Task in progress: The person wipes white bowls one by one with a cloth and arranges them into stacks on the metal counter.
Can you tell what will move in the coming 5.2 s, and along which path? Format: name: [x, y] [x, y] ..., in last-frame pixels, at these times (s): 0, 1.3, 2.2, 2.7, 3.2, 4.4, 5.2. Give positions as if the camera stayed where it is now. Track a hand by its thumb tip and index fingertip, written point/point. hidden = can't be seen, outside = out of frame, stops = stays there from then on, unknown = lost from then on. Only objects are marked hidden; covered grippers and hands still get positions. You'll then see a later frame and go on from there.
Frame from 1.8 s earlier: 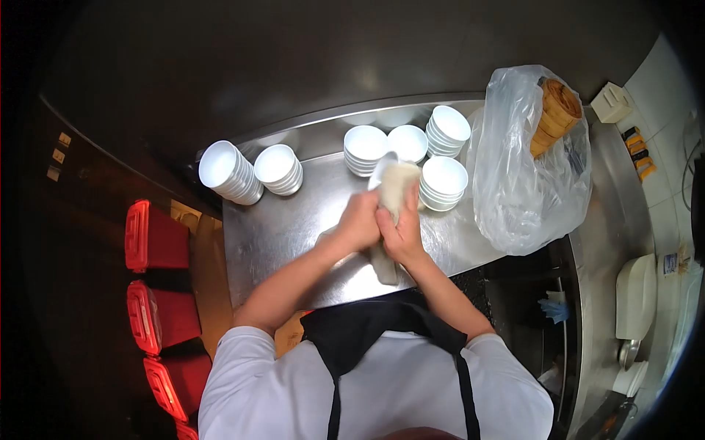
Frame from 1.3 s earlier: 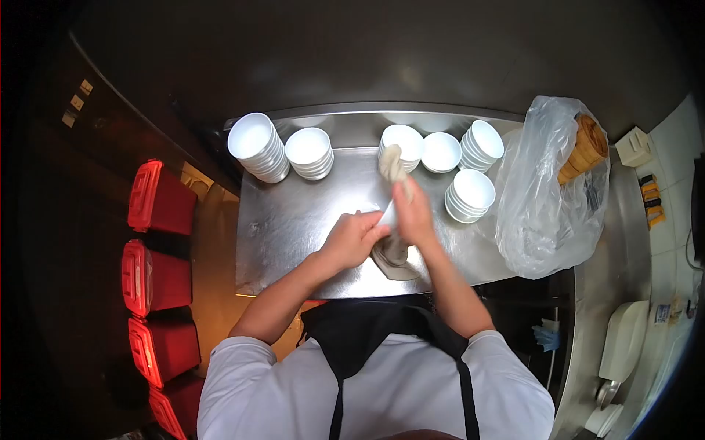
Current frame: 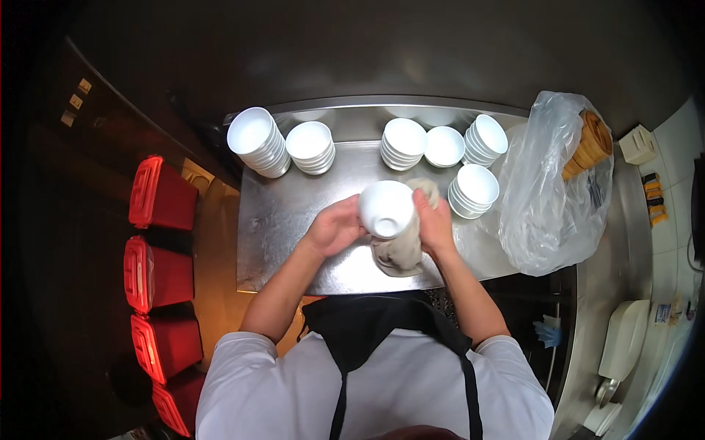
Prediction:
beige cloth: [401, 246] [405, 241] [405, 245] [404, 247] [405, 246] [393, 238] [380, 238]
white bowl: [387, 208] [310, 137] stops
white bowl: [404, 136] [404, 136] [401, 137] [395, 137] [396, 136] [379, 194] [354, 211]
left hand: [353, 194]/[378, 194] [405, 159]/[404, 160] [397, 162]/[403, 157] [398, 161]/[397, 159] [396, 157]/[396, 153] [367, 193]/[371, 171] [333, 182]/[358, 181]
right hand: [415, 192]/[407, 190] [436, 214]/[424, 213] [444, 220]/[428, 218] [442, 221]/[427, 218] [445, 221]/[430, 218] [394, 194]/[389, 186] [369, 226]/[365, 213]

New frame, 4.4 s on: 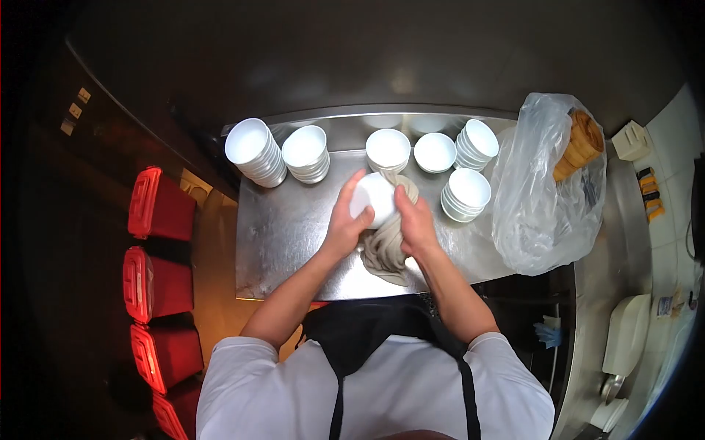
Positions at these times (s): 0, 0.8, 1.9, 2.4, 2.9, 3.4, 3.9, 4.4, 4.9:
beige cloth: [387, 242] [373, 242] [392, 243] [404, 239] [397, 216] [390, 220] [375, 231] [369, 232] [395, 230]
white bowl: [372, 200] [349, 218] [305, 143] stops
white bowl: [388, 147] [388, 147] [389, 147] [407, 164] [385, 184] [380, 183] [367, 209] [362, 213] [378, 190]
left hand: [360, 199]/[363, 178] [328, 190]/[352, 188] [397, 170]/[393, 162] [399, 172]/[399, 173] [385, 205]/[390, 204] [372, 185]/[383, 172] [361, 185]/[380, 193] [356, 193]/[377, 202] [372, 207]/[377, 196]
right hand: [386, 199]/[381, 192] [362, 230]/[358, 218] [416, 217]/[405, 210] [432, 210]/[435, 191] [399, 193]/[401, 174] [386, 217]/[382, 203] [364, 245]/[360, 225] [358, 249]/[362, 237] [407, 212]/[403, 196]

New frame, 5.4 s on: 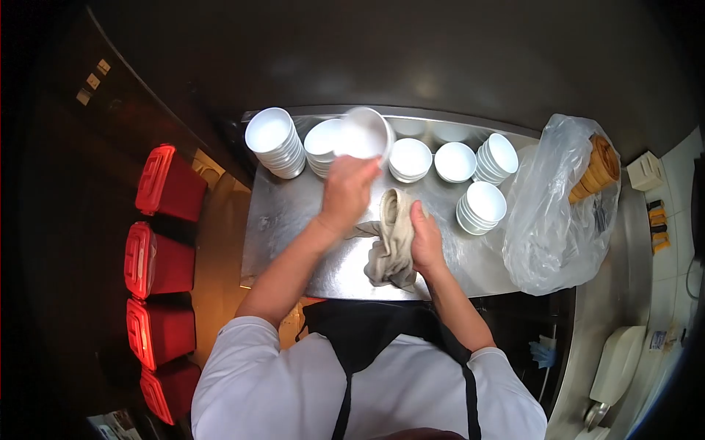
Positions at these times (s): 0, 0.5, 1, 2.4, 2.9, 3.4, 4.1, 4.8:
beige cloth: [393, 242] [400, 246] [402, 250] [404, 210] [404, 252] [399, 228] [409, 257] [387, 258]
white bowl: [362, 135] [327, 135] stops
white bowl: [410, 156] [410, 156] [412, 157] hidden [395, 210] [381, 217] [395, 221] [374, 196]
left hand: [373, 173]/[380, 163] [340, 158]/[340, 155] [412, 179]/[414, 170] [399, 229]/[403, 227] [392, 198]/[399, 185] [374, 189]/[397, 200] [360, 217]/[388, 211] [380, 226]/[381, 219]
right hand: [419, 200]/[394, 204] [435, 207]/[406, 205] [443, 218]/[413, 214] [400, 210]/[402, 189] [401, 222]/[398, 210] [366, 245]/[374, 214] [428, 211]/[425, 205] [411, 215]/[390, 220]

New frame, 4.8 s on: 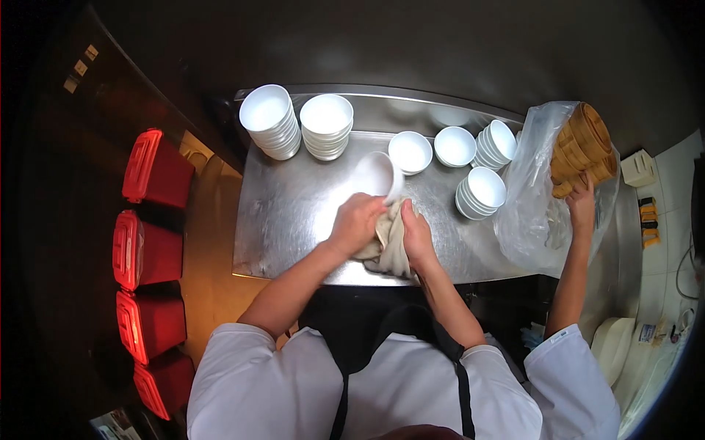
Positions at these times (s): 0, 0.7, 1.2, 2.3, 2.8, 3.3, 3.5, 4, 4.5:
beige cloth: [389, 242] [430, 240] [434, 242] [417, 192] [424, 235] [423, 228] [438, 242] [452, 268] [469, 270]
white bowl: [376, 178] [344, 179] stops
white bowl: [410, 151] [412, 151] [412, 159] hidden [422, 193] [427, 210] [432, 219] [445, 240] [456, 245]
left hand: [383, 210]/[384, 201] [415, 178]/[413, 172] [406, 184]/[405, 183] [416, 208]/[418, 206] [427, 194]/[422, 163] [423, 184]/[445, 202] [434, 194]/[444, 195] [441, 216]/[450, 228] [459, 221]/[464, 231]
right hand: [415, 198]/[391, 203] [485, 199]/[454, 193] [483, 208]/[463, 198] [416, 205]/[424, 174] [445, 190]/[432, 188] [402, 244]/[408, 228] [415, 249]/[421, 238] [430, 262]/[435, 259] [442, 269]/[460, 253]

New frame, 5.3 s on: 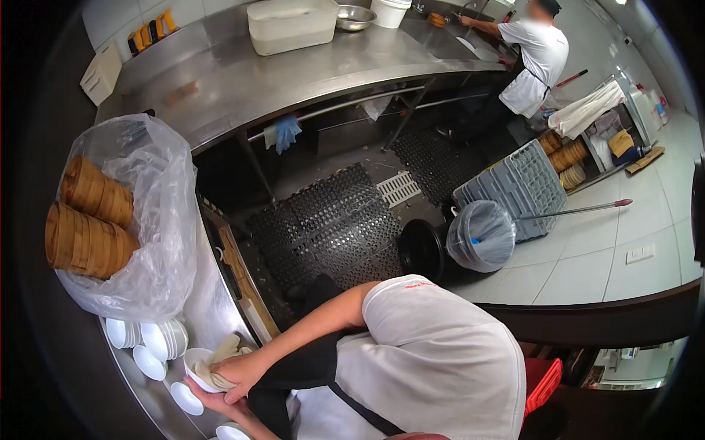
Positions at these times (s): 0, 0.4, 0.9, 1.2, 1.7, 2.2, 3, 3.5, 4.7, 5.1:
beige cloth: [220, 360] [220, 358] [223, 359] [222, 358] [216, 371] [217, 373] [204, 383] [200, 375] [185, 374] [198, 376]
white bowl: [204, 370] [207, 371] [210, 371] [211, 370] [208, 380] [198, 398] [199, 400] [199, 392] [190, 393] [181, 397]
left hand: [185, 378]/[194, 359] [185, 377]/[196, 356] [185, 379]/[199, 358] [185, 379]/[194, 360] [184, 385]/[193, 363] [178, 407]/[182, 385] [178, 404]/[177, 383] [179, 397]/[177, 376] [173, 394]/[172, 374] [193, 425]/[180, 401]
right hand: [233, 401]/[212, 383] [236, 401]/[209, 381] [237, 404]/[209, 383] [237, 402]/[208, 381] [244, 395]/[217, 380] [230, 404]/[215, 399] [209, 405]/[201, 399] [209, 395]/[197, 385] [198, 397]/[191, 384] [171, 382]/[159, 371]

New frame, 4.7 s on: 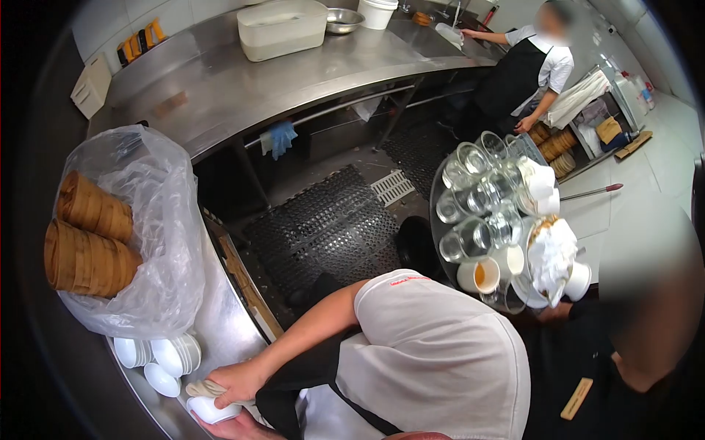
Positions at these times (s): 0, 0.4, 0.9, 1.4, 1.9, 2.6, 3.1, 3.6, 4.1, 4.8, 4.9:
beige cloth: [206, 388] [218, 389] [209, 430] [230, 418] [213, 402] [233, 397] outside [252, 418] outside [250, 430] [266, 432]
white bowl: [213, 407] [206, 412] [218, 437] outside outside stops
white bowl: [200, 412] [200, 412] [200, 412] [200, 412] [200, 412] [199, 407] [210, 417] [222, 426] [243, 430] [246, 427] [238, 428]
left hand: [192, 411]/[189, 389] [216, 439]/[200, 416] [229, 420]/[219, 418] outside outside [211, 417]/[206, 410] [234, 424]/[231, 421] outside/[207, 434] [234, 439]/[217, 423] outside/[223, 423] outside/[219, 431]
right hand: [222, 411]/[213, 398] [192, 398]/[176, 388] [201, 435]/[190, 427] [167, 392]/[182, 411] [148, 361]/[162, 390] [211, 401]/[199, 393] outside [219, 434]/[225, 422] outside outside/[246, 439] [232, 439]/[226, 434]

